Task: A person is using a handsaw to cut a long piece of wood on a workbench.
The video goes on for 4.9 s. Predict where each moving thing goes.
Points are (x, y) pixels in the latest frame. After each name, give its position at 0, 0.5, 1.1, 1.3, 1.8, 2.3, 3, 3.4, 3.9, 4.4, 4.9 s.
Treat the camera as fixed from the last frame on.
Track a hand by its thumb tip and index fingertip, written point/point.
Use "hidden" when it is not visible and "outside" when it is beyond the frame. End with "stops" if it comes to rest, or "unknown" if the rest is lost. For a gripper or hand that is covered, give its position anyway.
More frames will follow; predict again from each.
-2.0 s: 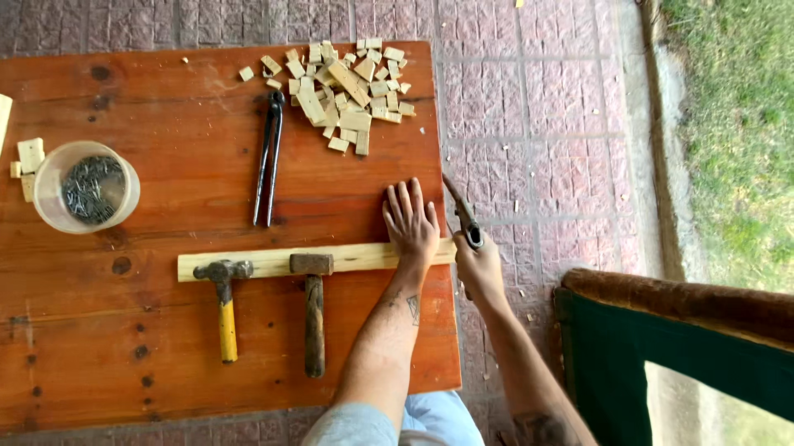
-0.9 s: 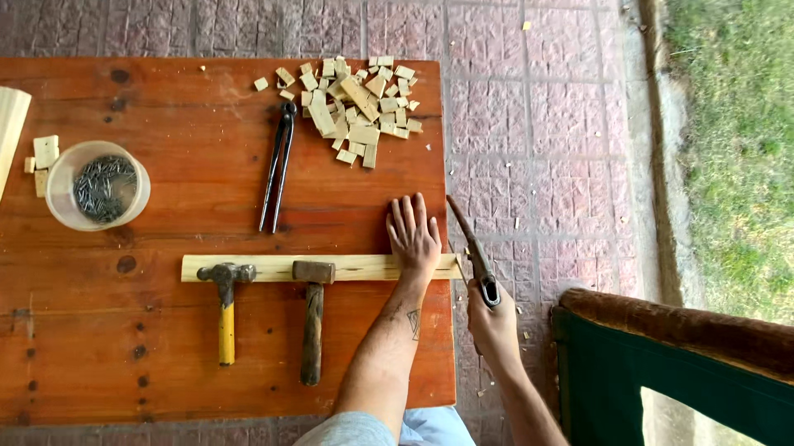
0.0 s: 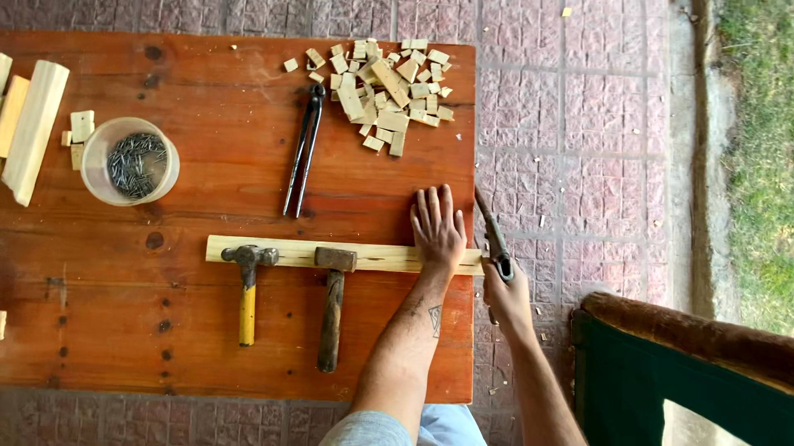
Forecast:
metal-framed hacksaw: (494, 235) (527, 275) (509, 271) (509, 251) (500, 257) (518, 290) (495, 231) (498, 230) (529, 275) (508, 243) (517, 267)
left hand: (460, 213)/(445, 188) (460, 213)/(445, 187) (460, 216)/(445, 190) (465, 219)/(457, 199) (464, 216)/(448, 194) (461, 216)/(445, 191) (459, 216)/(447, 194) (458, 216)/(447, 192) (460, 219)/(445, 192) (458, 219)/(448, 197) (458, 219)/(449, 198)
right hand: (485, 264)/(486, 273) (526, 299)/(536, 330) (501, 312)/(504, 345) (499, 300)/(500, 324) (488, 299)/(497, 325) (509, 341)/(519, 371) (486, 263)/(485, 276) (491, 246)/(489, 267) (520, 315)/(532, 345) (499, 284)/(499, 300) (508, 306)/(504, 338)

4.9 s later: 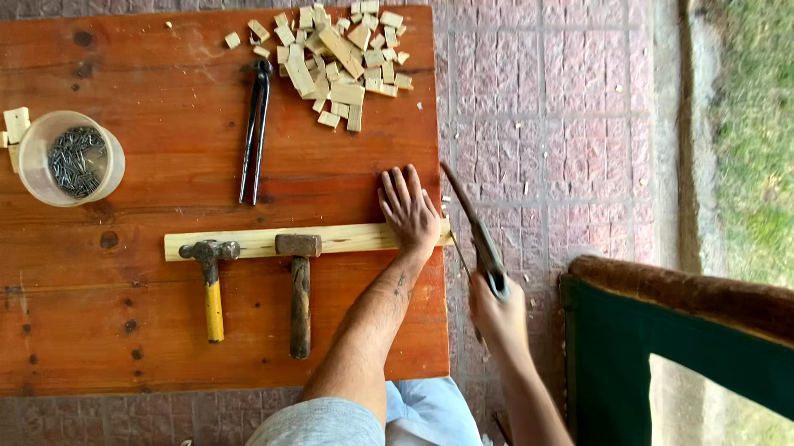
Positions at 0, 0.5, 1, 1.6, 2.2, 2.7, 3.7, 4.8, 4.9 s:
metal-framed hacksaw: (479, 238) (465, 220) (465, 221) (480, 262) (471, 231) (481, 250) (466, 223) (519, 318) (519, 318)
left hand: (422, 193)/(411, 172) (421, 187)/(410, 167) (421, 188)/(410, 167) (421, 191)/(411, 171) (418, 190)/(408, 171) (421, 189)/(408, 165) (423, 197)/(413, 176) (404, 246)/(407, 212) (405, 246)/(407, 212)
right hand: (472, 280)/(468, 312) (465, 256)/(465, 273) (454, 267)/(455, 285) (472, 303)/(473, 328) (464, 275)/(465, 296) (472, 305)/(474, 321) (463, 272)/(460, 290) (515, 362)/(524, 383) (513, 362)/(521, 381)

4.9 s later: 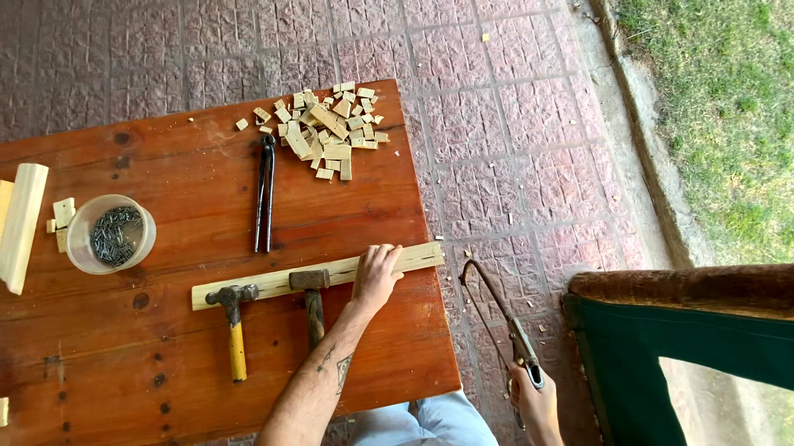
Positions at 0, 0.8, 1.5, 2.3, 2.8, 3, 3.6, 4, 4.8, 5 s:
metal-framed hacksaw: (510, 323) (527, 324) (517, 315) (456, 264) (455, 255) (453, 246) (439, 227) (444, 234) (448, 244) (432, 219)
left hand: (401, 276)/(398, 244) (415, 218)/(398, 200) (417, 222)/(400, 202) (411, 221)/(395, 202) stops
right hand: (512, 366)/(522, 381) (528, 371)/(528, 381) (520, 358)/(525, 374) (460, 319)/(465, 335) (458, 305)/(467, 327) (452, 291)/(460, 315) (437, 260)/(440, 275) (442, 272)/(442, 288) (447, 289)/(452, 311) (432, 252)/(437, 265)

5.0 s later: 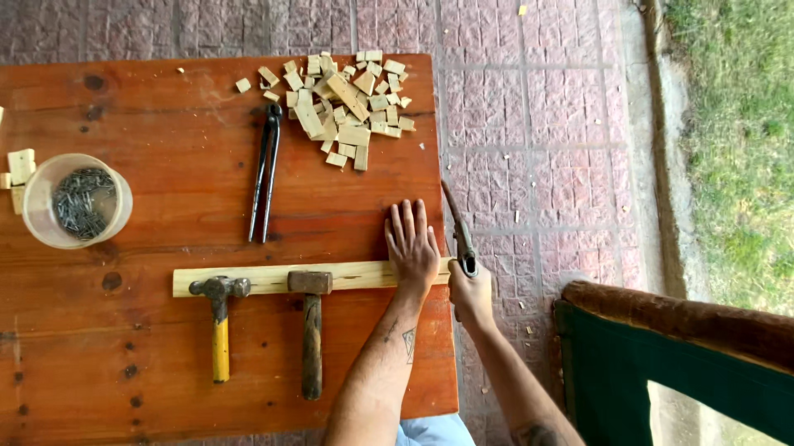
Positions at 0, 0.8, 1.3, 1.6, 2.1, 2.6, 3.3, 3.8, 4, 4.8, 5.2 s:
metal-framed hacksaw: (460, 233) (477, 260) (466, 252) (495, 301) (459, 234) (487, 285) (485, 274) (465, 260) (464, 250) (470, 248) (487, 290)
right hand: (455, 270)/(460, 286) (470, 298)/(482, 321) (460, 288)/(463, 304) (494, 349)/(493, 381) (456, 266)/(458, 279) (484, 330)/(498, 354) (483, 313)/(495, 337) (463, 295)/(464, 316) (461, 273)/(462, 294) (463, 281)/(462, 303) (483, 338)/(487, 357)

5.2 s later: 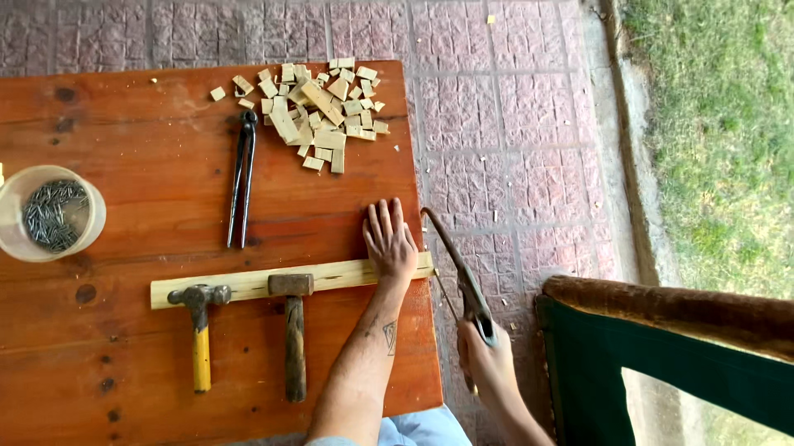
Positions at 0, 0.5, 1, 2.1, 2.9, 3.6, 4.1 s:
metal-framed hacksaw: (463, 276) (444, 238) (442, 254) (504, 346) (502, 354) (486, 292) (461, 280)
left hand: (405, 222)/(395, 197) (406, 220)/(396, 194) (408, 220)/(398, 193) (424, 259)/(416, 235) (427, 265)/(415, 242) (408, 220)/(392, 200) (410, 219)/(389, 197)
right hand: (461, 323)/(465, 340) (443, 275)/(444, 293) (438, 300)/(445, 316) (498, 381)/(509, 402) (495, 389)/(505, 408) (482, 351)/(490, 373) (461, 336)/(466, 357)

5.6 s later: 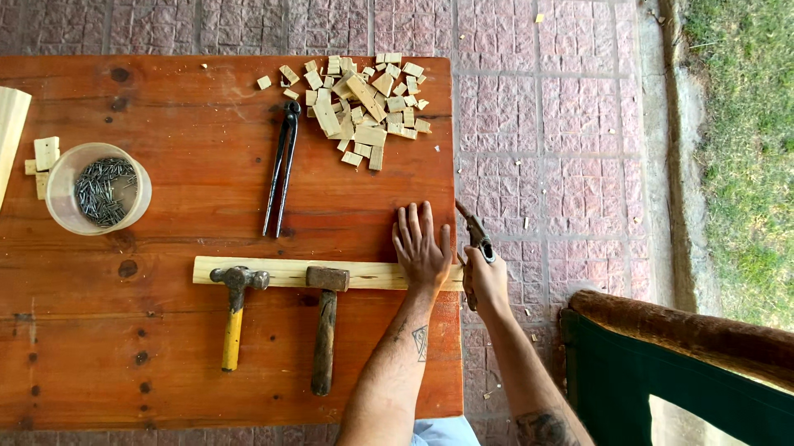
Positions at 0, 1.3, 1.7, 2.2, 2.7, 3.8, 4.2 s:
metal-framed hacksaw: (475, 232) (484, 240) (491, 275) (477, 273) (485, 277) (485, 244) (492, 281)
right hand: (470, 251)/(471, 268) (481, 248)/(482, 274) (486, 319)/(495, 348) (469, 309)/(479, 337) (480, 318)/(478, 345) (474, 268)/(471, 285) (487, 329)/(499, 358)

